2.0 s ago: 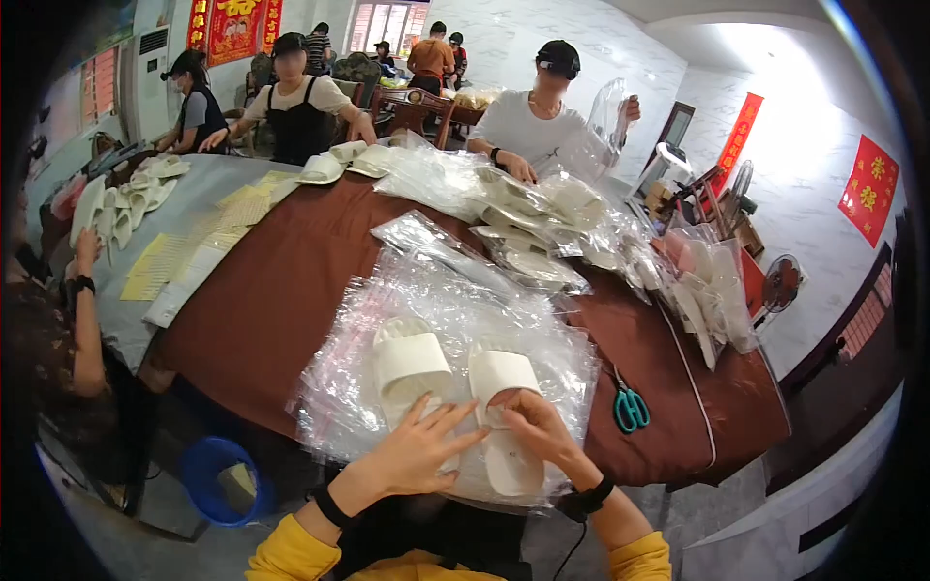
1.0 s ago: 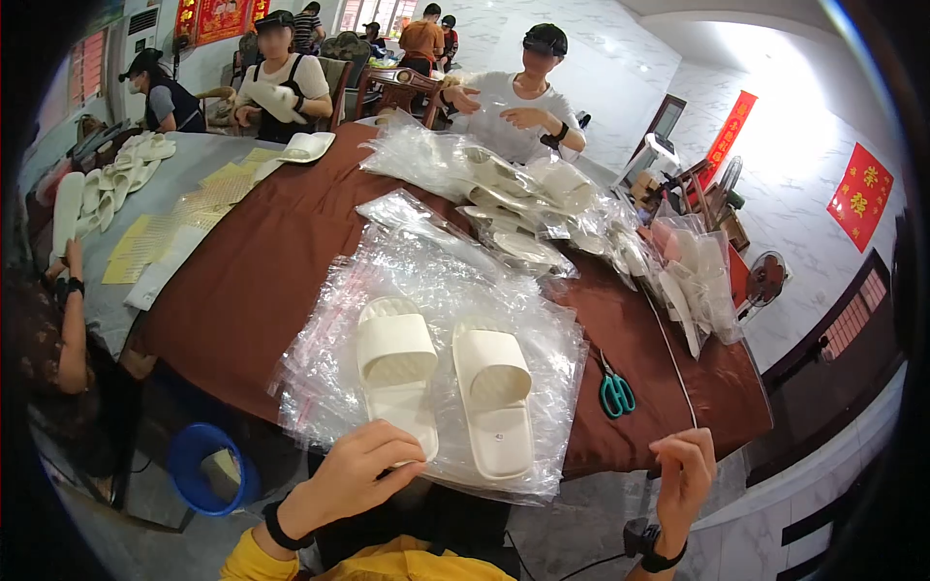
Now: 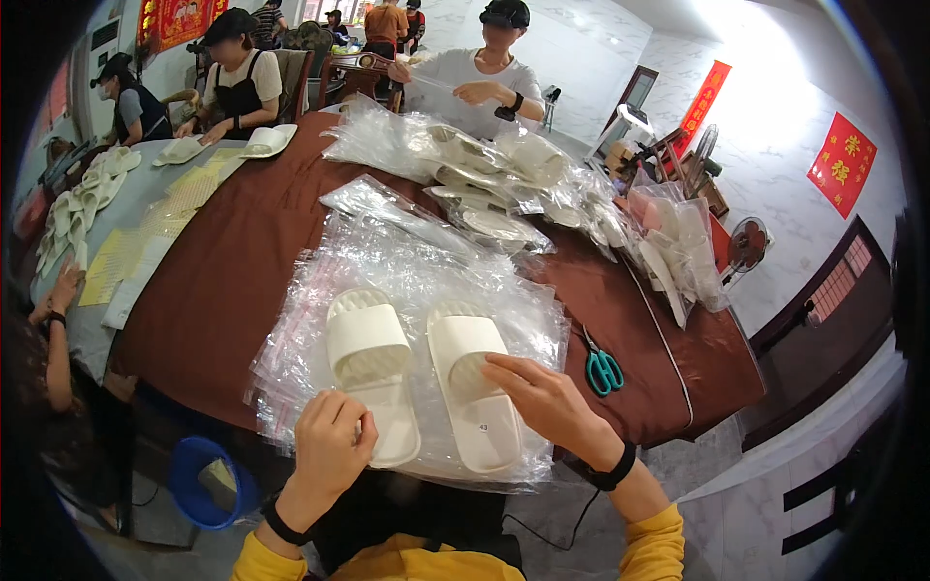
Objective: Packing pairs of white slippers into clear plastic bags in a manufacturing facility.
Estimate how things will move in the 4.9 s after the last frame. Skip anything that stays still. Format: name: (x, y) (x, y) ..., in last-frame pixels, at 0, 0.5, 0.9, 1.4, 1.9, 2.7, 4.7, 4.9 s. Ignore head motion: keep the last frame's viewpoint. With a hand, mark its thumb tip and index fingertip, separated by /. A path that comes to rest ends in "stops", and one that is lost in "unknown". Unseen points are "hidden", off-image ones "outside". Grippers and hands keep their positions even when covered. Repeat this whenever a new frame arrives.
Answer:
white slipper: (371, 375) (371, 375) (370, 366) (367, 365) (363, 362) (371, 365) (202, 321) (202, 321)
left hand: (367, 417)/(361, 420) (394, 412)/(382, 415) (396, 399)/(387, 396) (397, 397)/(388, 390) (395, 395)/(389, 380) (405, 395)/(399, 352) (381, 329)/(386, 325) (379, 330)/(383, 328)
right hand: (514, 392)/(494, 370) (513, 326)/(503, 318) (488, 311)/(485, 309) (503, 310)/(495, 311) (475, 309)/(469, 303) (370, 298)/(354, 299) (399, 320)/(400, 313) (396, 324)/(398, 318)

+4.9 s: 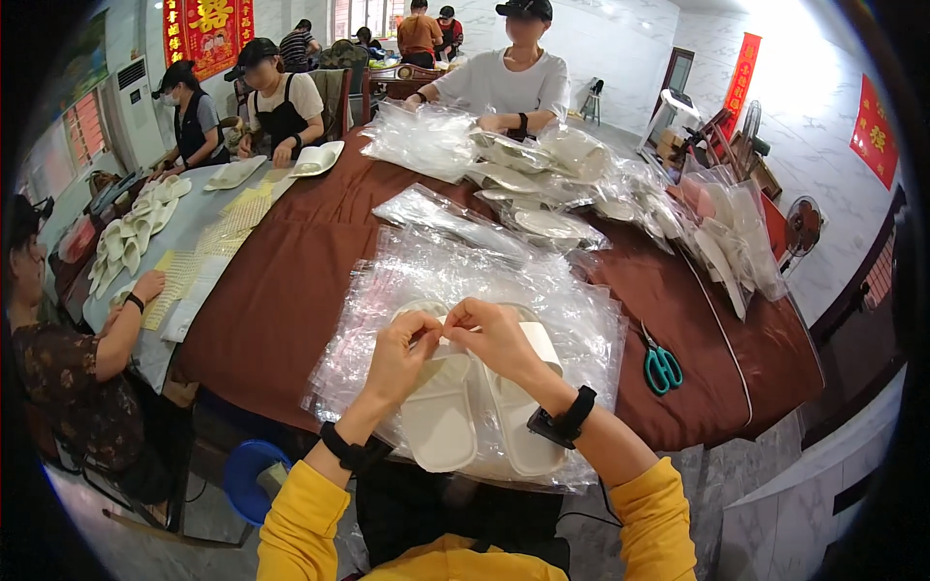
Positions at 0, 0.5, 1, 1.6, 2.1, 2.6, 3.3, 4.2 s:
stack of clear plastic bags: (472, 375) (472, 375) (472, 375) (471, 365) (468, 369) (470, 409) (341, 376) (160, 320)
left hand: (435, 335)/(439, 333) (430, 329)/(433, 329) (211, 274)/(213, 273) (370, 373)/(344, 338) (367, 402)/(327, 359) (380, 457)/(383, 453) (326, 427)/(333, 420) (171, 381)/(169, 372)
right hand: (451, 329)/(453, 322) (552, 321)/(543, 308) (534, 367)/(537, 333) (538, 384)/(538, 343) (550, 396)/(555, 346) (555, 421)/(549, 371) (587, 414)/(577, 366) (590, 388)/(579, 364)

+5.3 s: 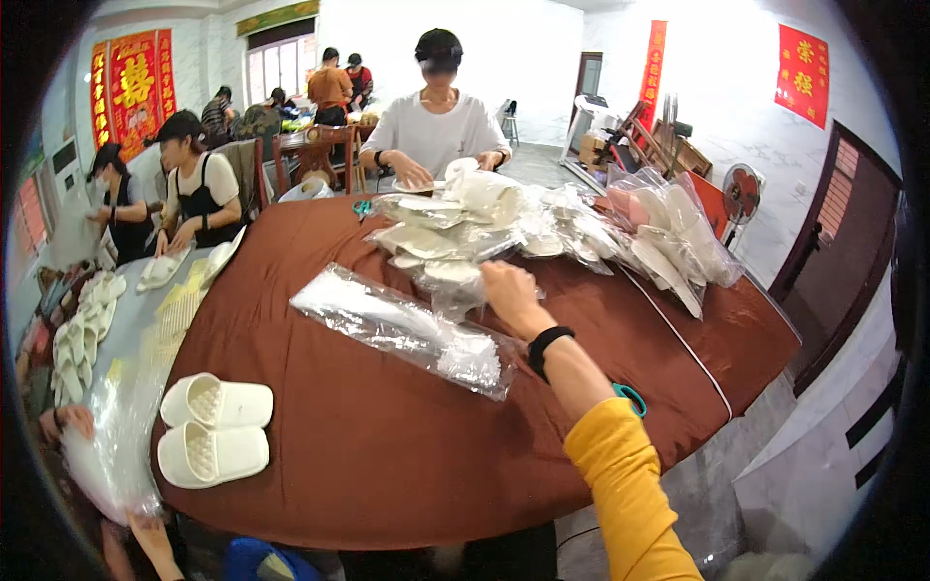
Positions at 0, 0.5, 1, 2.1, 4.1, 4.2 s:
stack of clear plastic bags: (113, 443) (129, 436) (118, 459) (32, 322) hidden hidden
clear plastic bag: (448, 279) (537, 260) (469, 288) (416, 434) (403, 440) (417, 436)
white slipper: hidden (516, 274) (433, 335) (439, 472) (186, 403) (188, 405)
white slipper: hidden (567, 247) (530, 260) (177, 348) stops
left hand: (131, 506)/(131, 499) (153, 442)/(170, 433) (131, 484)/(140, 473) (288, 446)/(275, 418) (212, 422)/(213, 415) (202, 426)/(203, 417)
right hand: (491, 275)/(489, 273) (416, 119)/(426, 120) (404, 166)/(415, 178) (531, 454)/(514, 422) (558, 453)/(535, 397) (558, 455)/(536, 402)

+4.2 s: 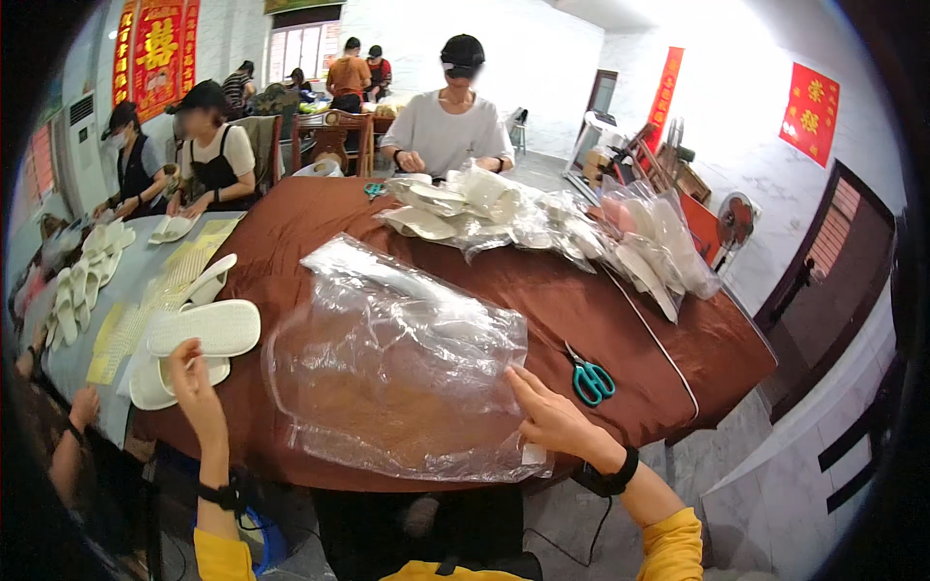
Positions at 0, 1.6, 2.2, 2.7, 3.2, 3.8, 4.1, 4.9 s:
clear plastic bag: (404, 385) hidden hidden hidden hidden (413, 436) stops
clear plastic bag: hidden hidden (674, 264) (670, 281) (655, 282) (661, 281) (599, 239) (313, 353)
white slipper: hidden hidden (673, 269) (664, 284) (645, 286) (658, 297) (586, 256) (339, 371)
white slipper: hidden hidden hidden hidden hidden (660, 242) (590, 183) (344, 324)
clear plastic bag: hidden (657, 245) (575, 233) (570, 274) stops
clear plastic bag: hidden (653, 268) (539, 242) (502, 303) stops
left hand: (206, 360)/(208, 352) (406, 474)/(397, 437) (405, 467)/(399, 430) unknown
right hand: (528, 419)/(511, 367) (664, 306)/(677, 290) (571, 289)/(578, 277) (675, 309)/(682, 280) (659, 309)/(659, 314) (714, 250)/(700, 245) (674, 190)/(655, 177) (410, 348)/(404, 340)

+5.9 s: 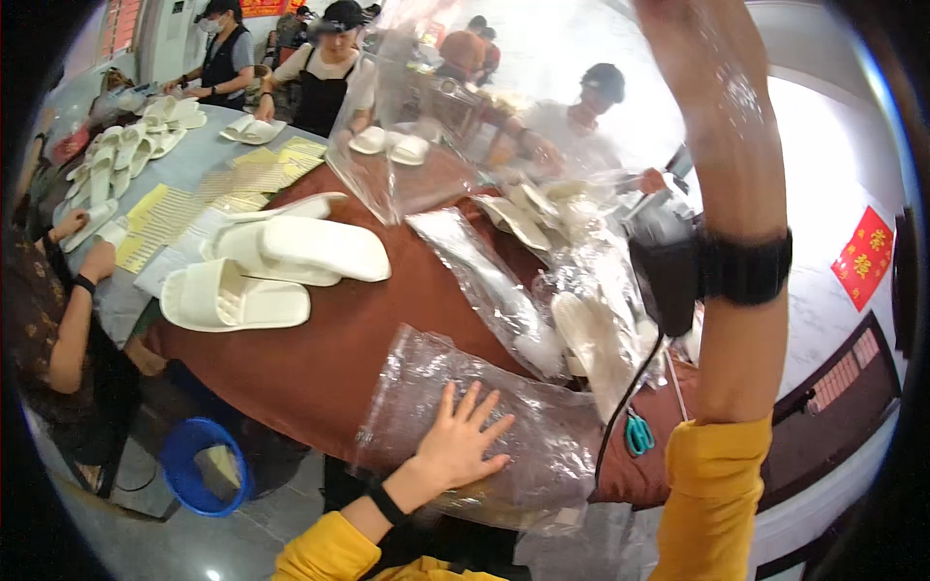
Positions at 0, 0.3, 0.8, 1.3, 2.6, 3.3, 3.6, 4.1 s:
clear plastic bag: (465, 102) (594, 314) (505, 454) (489, 418) (487, 456) stops
clear plastic bag: (641, 332) (641, 332) (641, 332) (641, 332) (648, 295) (453, 347) (450, 342) (422, 259)
white slipper: hidden hidden hidden hidden (656, 319) (508, 392) (502, 374) (425, 278)
white slipper: hidden hidden hidden hidden (640, 289) (502, 329) (496, 315) (402, 219)
left hand: (507, 458)/(511, 414) (492, 455)/(495, 411) (470, 445)/(481, 405) (541, 553)/(570, 505) (499, 471)/(503, 425) (496, 458)/(507, 411) stops
right hand: outside (692, 339)/(690, 312) (557, 459)/(560, 418) (553, 462)/(563, 421) (703, 284)/(684, 277) (583, 382)/(580, 370) (567, 368)/(581, 312) (468, 148)/(469, 145)

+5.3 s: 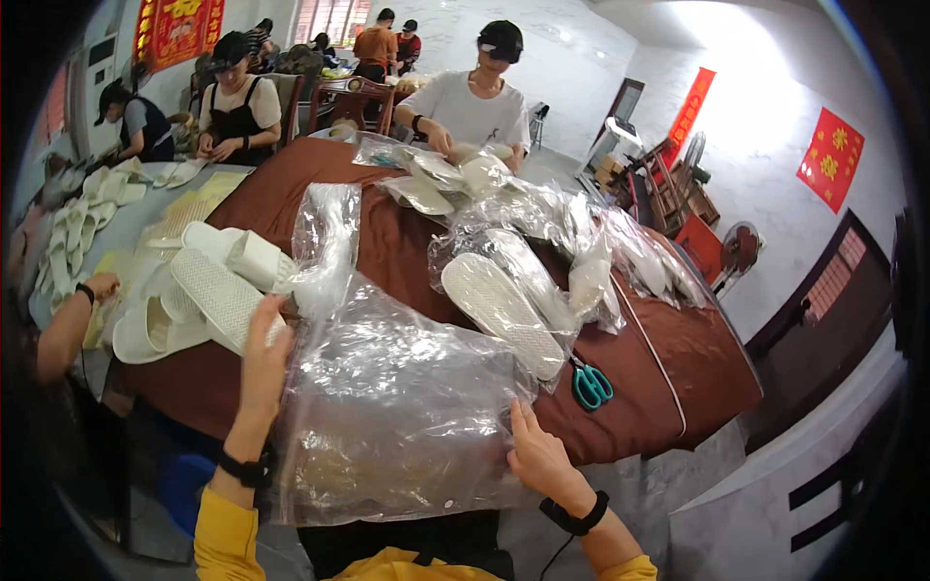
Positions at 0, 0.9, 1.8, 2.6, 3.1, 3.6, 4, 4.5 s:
clear plastic bag: (506, 302) (511, 301) (492, 251) (345, 64) (392, 394) (394, 407) (403, 414) (402, 415)
white slipper: (501, 314) (504, 315) (499, 257) (238, 220) stops
white slipper: (530, 276) (538, 278) (494, 230) (273, 205) stops
left hand: (288, 331)/(280, 301) (397, 446)/(406, 406) (411, 442)/(416, 404) (414, 441)/(420, 400) (377, 412)/(376, 371) (423, 485)/(451, 413) (370, 457)/(380, 403) (380, 459)/(389, 406)
right hand: (514, 451)/(519, 400) (555, 338)/(568, 336) (548, 218)/(534, 196) outside (502, 429)/(497, 377) (492, 434)/(493, 385) (521, 432)/(507, 390) (326, 316)/(322, 269)

